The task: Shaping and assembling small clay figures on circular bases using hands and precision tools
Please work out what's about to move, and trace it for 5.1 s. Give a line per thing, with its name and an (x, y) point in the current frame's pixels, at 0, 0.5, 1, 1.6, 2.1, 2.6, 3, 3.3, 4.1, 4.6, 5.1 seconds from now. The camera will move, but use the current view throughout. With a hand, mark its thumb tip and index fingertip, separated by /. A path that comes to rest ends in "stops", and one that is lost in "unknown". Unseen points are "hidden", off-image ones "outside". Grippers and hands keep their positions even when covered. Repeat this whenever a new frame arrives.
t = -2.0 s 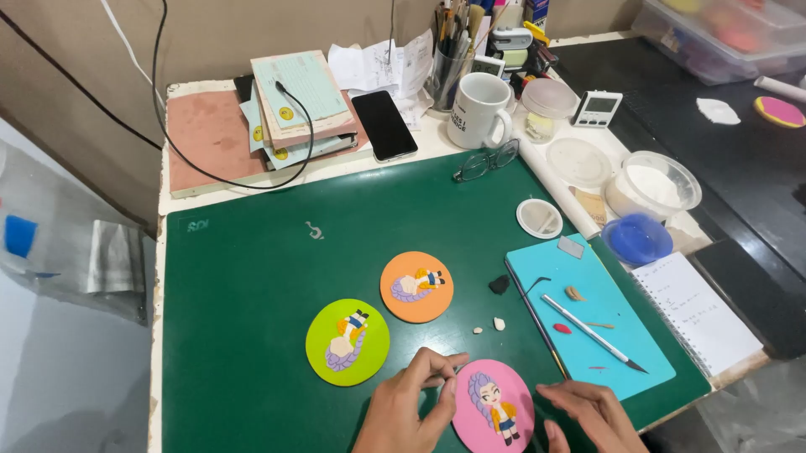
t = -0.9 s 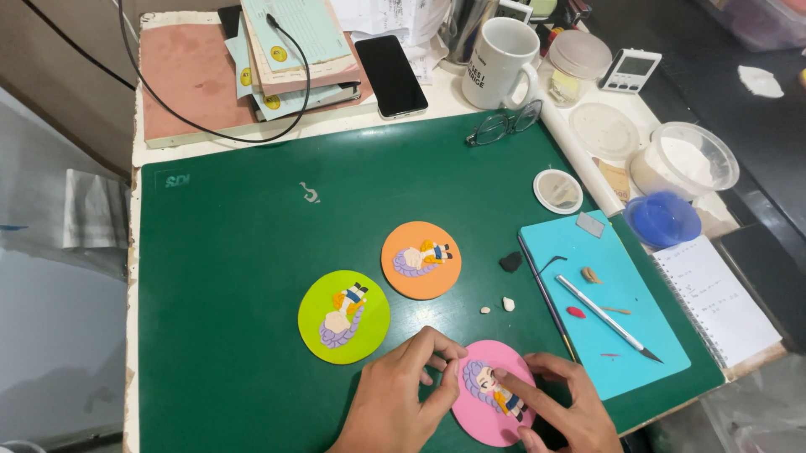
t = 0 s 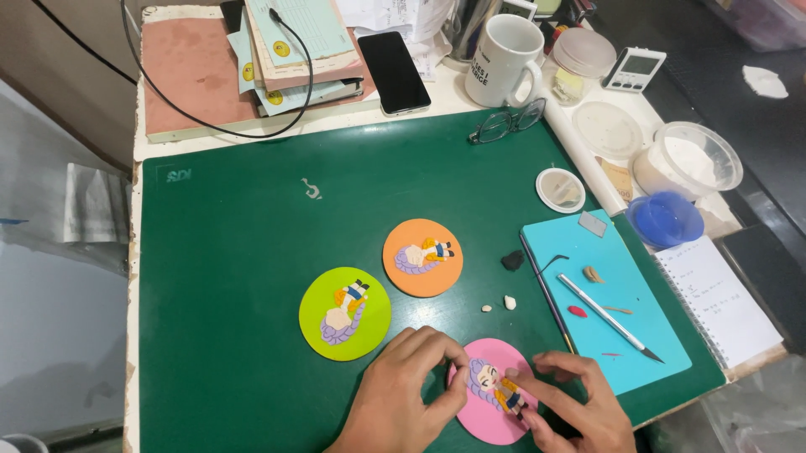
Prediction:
left hand: (461, 373)/(460, 371) (482, 389)/(485, 386) (480, 396)/(482, 393) (476, 394)/(475, 394) (476, 390)/(475, 391) (467, 377)/(469, 375) (467, 368)/(466, 368) (473, 368)/(469, 377) (466, 358)/(460, 371) (464, 358)/(458, 372) (445, 338)/(442, 352)
right hand: (527, 407)/(514, 372) (496, 390)/(494, 378) (494, 401)/(490, 387) (489, 396)/(489, 386) (493, 389)/(491, 389) (515, 380)/(516, 380) (513, 382)/(514, 374) (524, 371)/(507, 364) (550, 369)/(514, 353) (562, 371)/(516, 359) (560, 376)/(502, 369)

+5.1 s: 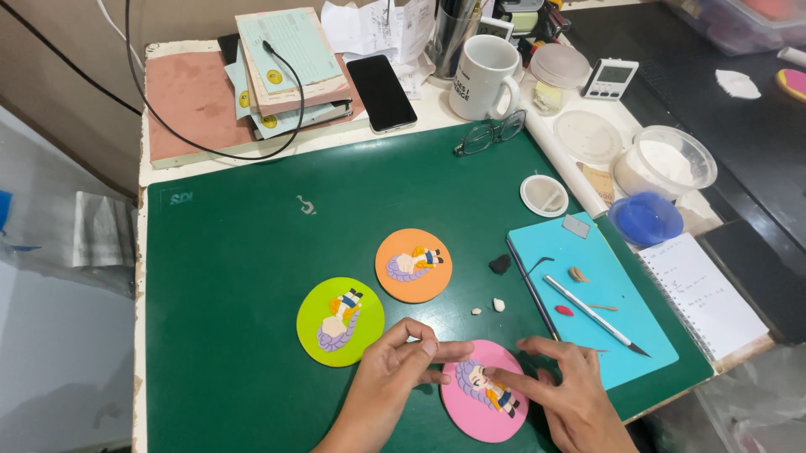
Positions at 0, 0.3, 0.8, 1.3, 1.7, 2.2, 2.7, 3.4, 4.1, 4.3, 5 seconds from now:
left hand: (434, 339)/(432, 353) (434, 339)/(432, 352) (436, 342)/(432, 356) (437, 343)/(438, 353) (437, 343)/(438, 354) (452, 356)/(453, 363) (459, 368)/(460, 370) (460, 367)/(469, 361) (464, 370)/(457, 380) (462, 367)/(463, 376) (461, 363)/(456, 375)
right hand: (549, 373)/(493, 369) (554, 371)/(493, 370) (549, 372)/(501, 365) (545, 382)/(505, 362) (541, 385)/(503, 364) (520, 390)/(507, 366) (474, 372)/(469, 363) (475, 372)/(473, 360) (467, 379)/(469, 365) (469, 378)/(467, 366) (478, 373)/(484, 370)

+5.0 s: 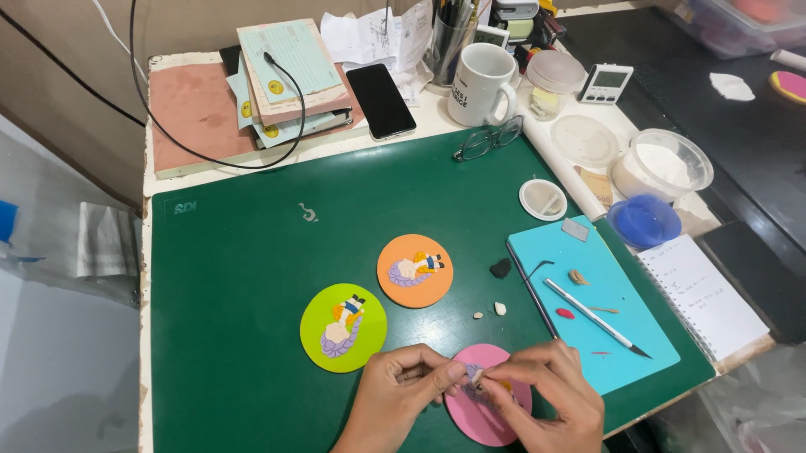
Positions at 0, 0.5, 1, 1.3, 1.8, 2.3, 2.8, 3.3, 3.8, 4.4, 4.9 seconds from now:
left hand: (464, 368)/(459, 380) (463, 370)/(461, 375) (455, 358)/(449, 374) (449, 350)/(444, 370) (450, 352)/(446, 372) (458, 364)/(459, 382) (461, 367)/(454, 383) (459, 364)/(456, 381) (452, 357)/(450, 376) stops
right hand: (481, 378)/(486, 374) (488, 376)/(483, 372) (526, 366)/(480, 355) (527, 360)/(488, 350) (522, 366)/(489, 356) (476, 380)/(477, 368) (479, 374)/(475, 367) (496, 372)/(491, 366) (529, 366)/(488, 356) (535, 370)/(492, 353) (540, 374)/(490, 358)

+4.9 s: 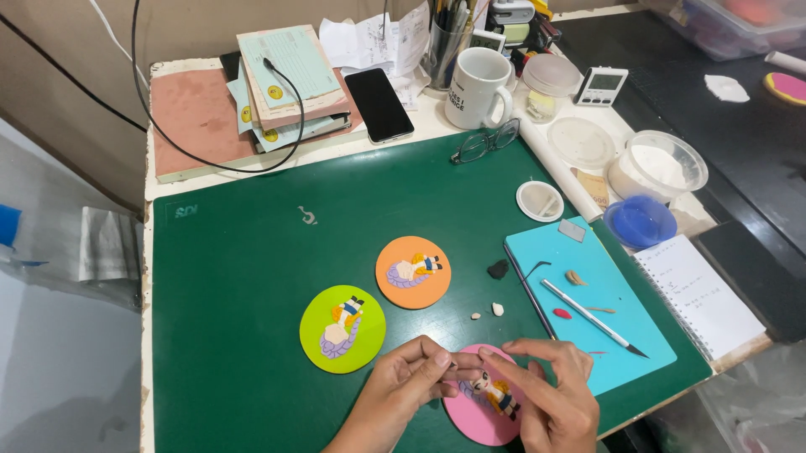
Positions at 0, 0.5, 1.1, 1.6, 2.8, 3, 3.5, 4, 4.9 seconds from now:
left hand: (449, 352)/(442, 374) (453, 358)/(447, 378) (460, 368)/(464, 373) (453, 360)/(460, 366) stops
right hand: (535, 371)/(486, 356) (494, 369)/(497, 363) (497, 372)/(497, 370) (492, 392)/(483, 386) (521, 394)/(495, 370) (515, 396)/(489, 367) (514, 396)/(488, 374) (513, 397)/(484, 374) (516, 393)/(496, 372)

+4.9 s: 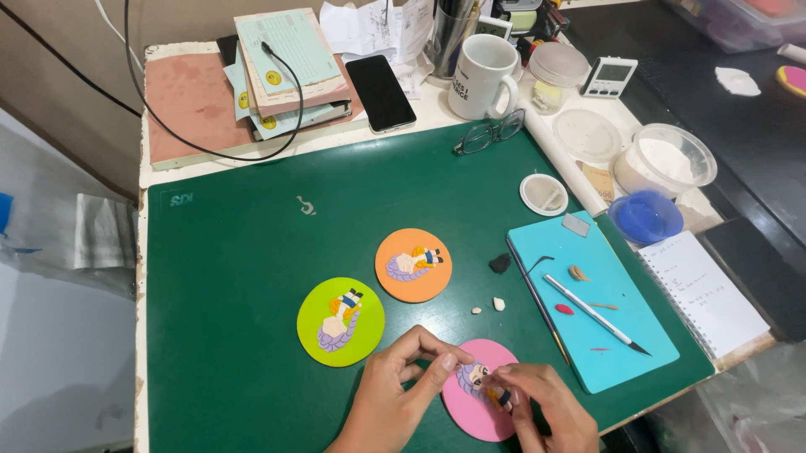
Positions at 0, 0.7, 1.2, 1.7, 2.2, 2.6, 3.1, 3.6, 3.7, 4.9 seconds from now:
pink round base with clay girl figure: (485, 390) (485, 390) (485, 390) (485, 390) (487, 394) (487, 406) stops
yellow sculpting tool: hidden hidden hidden hidden hidden hidden hidden (614, 253) (614, 254) (663, 323)
left hand: (453, 354)/(460, 363) (454, 355)/(460, 364) (455, 355)/(460, 364) (444, 354)/(454, 342) outside/(484, 349) (471, 426)/(498, 372) (455, 447)/(488, 363) (479, 450)/(475, 381) (462, 436)/(467, 394) (467, 421)/(479, 399)
right hand: (518, 391)/(498, 369) (510, 398)/(503, 365) (520, 393)/(519, 356) (573, 363)/(582, 332) (620, 322)/(609, 311) (661, 307)/(647, 298) (640, 273)/(624, 266) (640, 270)/(620, 264) (641, 269)/(620, 267) (644, 329)/(635, 327)

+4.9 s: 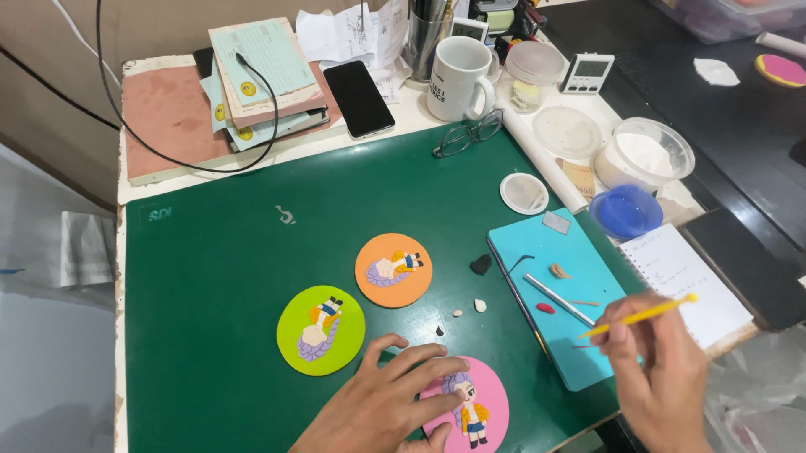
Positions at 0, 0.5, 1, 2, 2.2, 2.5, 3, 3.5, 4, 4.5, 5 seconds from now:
yellow sculpting tool: (639, 316) (551, 427) (540, 418) (536, 394) (532, 395) (527, 399) (524, 398) (529, 403) (517, 406) (537, 399) (527, 341)
left hand: (447, 421)/(459, 398) (447, 422)/(457, 391) (450, 412)/(462, 392) (457, 429)/(467, 394) (458, 436)/(469, 395) (455, 421)/(447, 402) (452, 417)/(453, 400) (454, 416)/(455, 392) (456, 417)/(462, 387) (455, 421)/(454, 400) (446, 418)/(453, 402)
right hand: (620, 322)/(612, 320) (529, 422)/(488, 410) (527, 407)/(495, 411) (519, 385)/(510, 384) (513, 388)/(509, 388) (505, 391)/(501, 389) (500, 391)/(498, 388) (506, 395)/(505, 392) (495, 398)/(491, 394) (517, 390)/(508, 388) (519, 352)/(521, 345)

